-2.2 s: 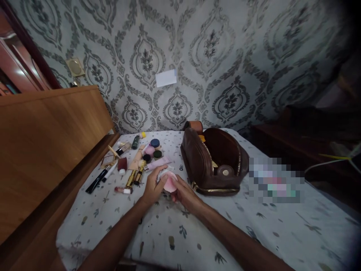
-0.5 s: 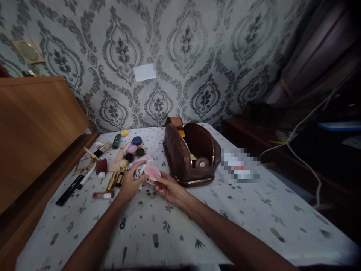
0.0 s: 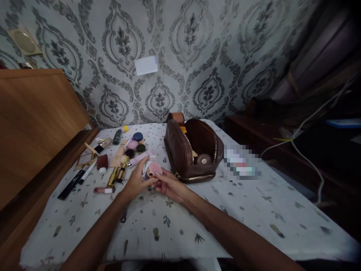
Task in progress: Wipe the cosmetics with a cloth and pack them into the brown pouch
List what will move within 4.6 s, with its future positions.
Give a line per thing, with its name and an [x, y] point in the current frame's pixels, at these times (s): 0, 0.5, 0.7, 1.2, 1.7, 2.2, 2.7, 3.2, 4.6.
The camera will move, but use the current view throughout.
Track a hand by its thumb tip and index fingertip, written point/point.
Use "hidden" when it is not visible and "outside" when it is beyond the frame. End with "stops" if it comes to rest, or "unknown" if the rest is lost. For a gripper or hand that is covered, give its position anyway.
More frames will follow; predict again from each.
pink round compact: [154, 170] [151, 169] [150, 169] [148, 178] [149, 177] [151, 180] [154, 180] [153, 178] [150, 182]
white wiping cloth: [147, 169] [141, 164] [140, 163] [140, 169] [146, 171] [146, 178] [148, 180] [146, 186] [142, 182]
left hand: [155, 177]/[149, 157] [145, 165]/[144, 155] [142, 163]/[142, 156] [145, 164]/[146, 166] [145, 169]/[150, 164] [142, 179]/[150, 173] [142, 193]/[153, 188] [145, 201]/[152, 199] [140, 173]/[145, 174]
right hand: [155, 172]/[152, 171] [154, 171]/[152, 169] [150, 180]/[150, 169] [145, 186]/[150, 183] [146, 185]/[149, 168] [147, 190]/[146, 169] [151, 191]/[147, 168] [151, 179]/[150, 168] [153, 185]/[148, 173]

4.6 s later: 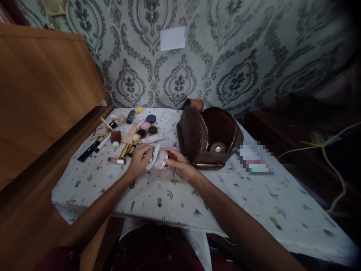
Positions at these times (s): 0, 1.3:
white wiping cloth: [153, 158] [155, 148]
left hand: [153, 150]/[157, 151] [150, 139]/[153, 146]
right hand: [165, 161]/[160, 151] [160, 170]/[154, 157]

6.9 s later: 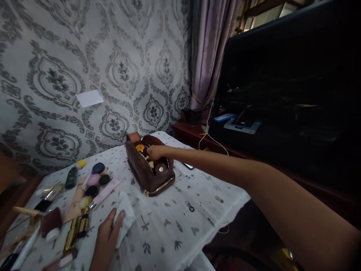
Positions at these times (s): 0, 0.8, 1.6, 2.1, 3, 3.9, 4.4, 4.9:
white wiping cloth: [124, 215] [121, 211] [81, 206] [27, 193] [98, 167] [34, 186] [20, 199] [0, 215]
gold square compact with glitter lid: [17, 233] [17, 233] [17, 233] [17, 233] [17, 233] hidden hidden [5, 230]
left hand: [122, 213]/[120, 210] [121, 210]/[118, 221] [82, 208]/[82, 217] [33, 197]/[34, 199] [104, 168]/[96, 168] [30, 189]/[31, 181] [32, 217]/[16, 222] [19, 208]/[18, 208]
right hand: [141, 156]/[143, 152] [157, 188]/[154, 189] [107, 210]/[109, 217] [108, 211]/[109, 218] [113, 214]/[110, 218] [108, 212]/[111, 220] stops

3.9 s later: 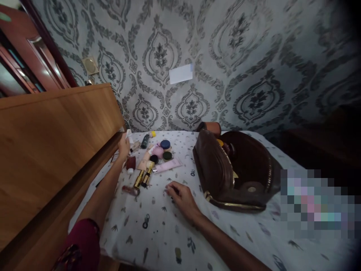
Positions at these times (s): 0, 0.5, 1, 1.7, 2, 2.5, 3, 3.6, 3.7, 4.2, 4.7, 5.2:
white wiping cloth: [129, 138] [123, 142] [116, 146] [161, 177] [158, 181] [177, 187] [165, 185] [167, 189] [166, 193] [161, 188] [166, 190] [164, 186]
gold square compact with glitter lid: hidden hidden [116, 155] [171, 189] [172, 186] [179, 193] [176, 190] [182, 191] [181, 190] [176, 185] stops
left hand: [127, 139]/[128, 133] [124, 155]/[119, 153] [122, 147]/[121, 146] [164, 177]/[167, 175] [157, 174]/[161, 176] [171, 192]/[180, 183] [164, 185]/[170, 176] [167, 189]/[172, 185] [166, 186]/[172, 181] [161, 180]/[165, 174] [166, 188]/[169, 188] [163, 186]/[167, 181]
right hand: [167, 187]/[167, 194] [166, 187]/[166, 194] [167, 188]/[166, 193] [171, 191]/[169, 183] [170, 192]/[171, 186] [174, 194]/[176, 198] [172, 193]/[172, 185] [178, 187]/[177, 180] [180, 184]/[179, 177] [175, 188]/[180, 188] [176, 189]/[178, 182] [180, 183]/[179, 184]

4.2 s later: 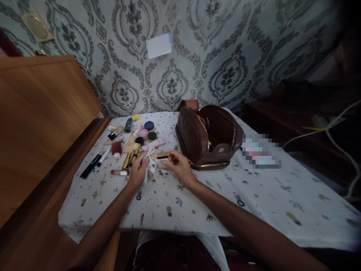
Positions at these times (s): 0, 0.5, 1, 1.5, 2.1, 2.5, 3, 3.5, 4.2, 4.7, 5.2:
white wiping cloth: [150, 163] [155, 165] [153, 162] [153, 158] [164, 165] [161, 166] [153, 162] [161, 169] [151, 160] [159, 166] [154, 161]
left hand: [149, 157]/[152, 151] [154, 163]/[157, 162] [151, 162]/[154, 157] [151, 161]/[155, 151] [161, 171]/[172, 165] [157, 166]/[166, 159] [150, 164]/[154, 155] [155, 169]/[166, 162] [148, 161]/[153, 154] [154, 166]/[163, 159] [148, 162]/[155, 151]
right hand: [162, 160]/[167, 160] [163, 161]/[164, 156] [166, 156]/[166, 157] [167, 155]/[160, 152] [170, 151]/[160, 157] [166, 155]/[161, 154] [167, 155]/[164, 154] [172, 151]/[171, 149] [170, 153]/[168, 150] [170, 153]/[170, 150] [168, 156]/[168, 152]

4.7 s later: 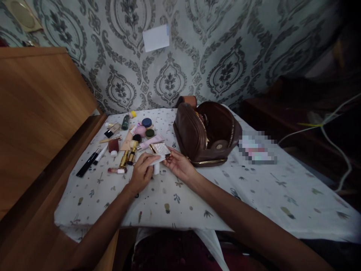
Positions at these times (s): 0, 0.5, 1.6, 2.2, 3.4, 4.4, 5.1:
white wiping cloth: [157, 164] [151, 159] [150, 172] [145, 161] [147, 161] [147, 163] [161, 172]
gold square compact with glitter lid: [160, 151] [161, 154] [165, 159] [162, 170] [156, 155] [155, 163] [157, 153]
left hand: [152, 164]/[161, 157] [146, 160]/[152, 149] [147, 163]/[155, 160] [143, 156]/[146, 155] [146, 157]/[149, 149] [145, 155]/[150, 151] [159, 169]/[156, 152]
right hand: [168, 151]/[167, 147] [166, 153]/[165, 149] [167, 157]/[162, 151] [162, 166]/[155, 159] [161, 158]/[161, 151] [156, 165]/[155, 161] [163, 152]/[157, 159]

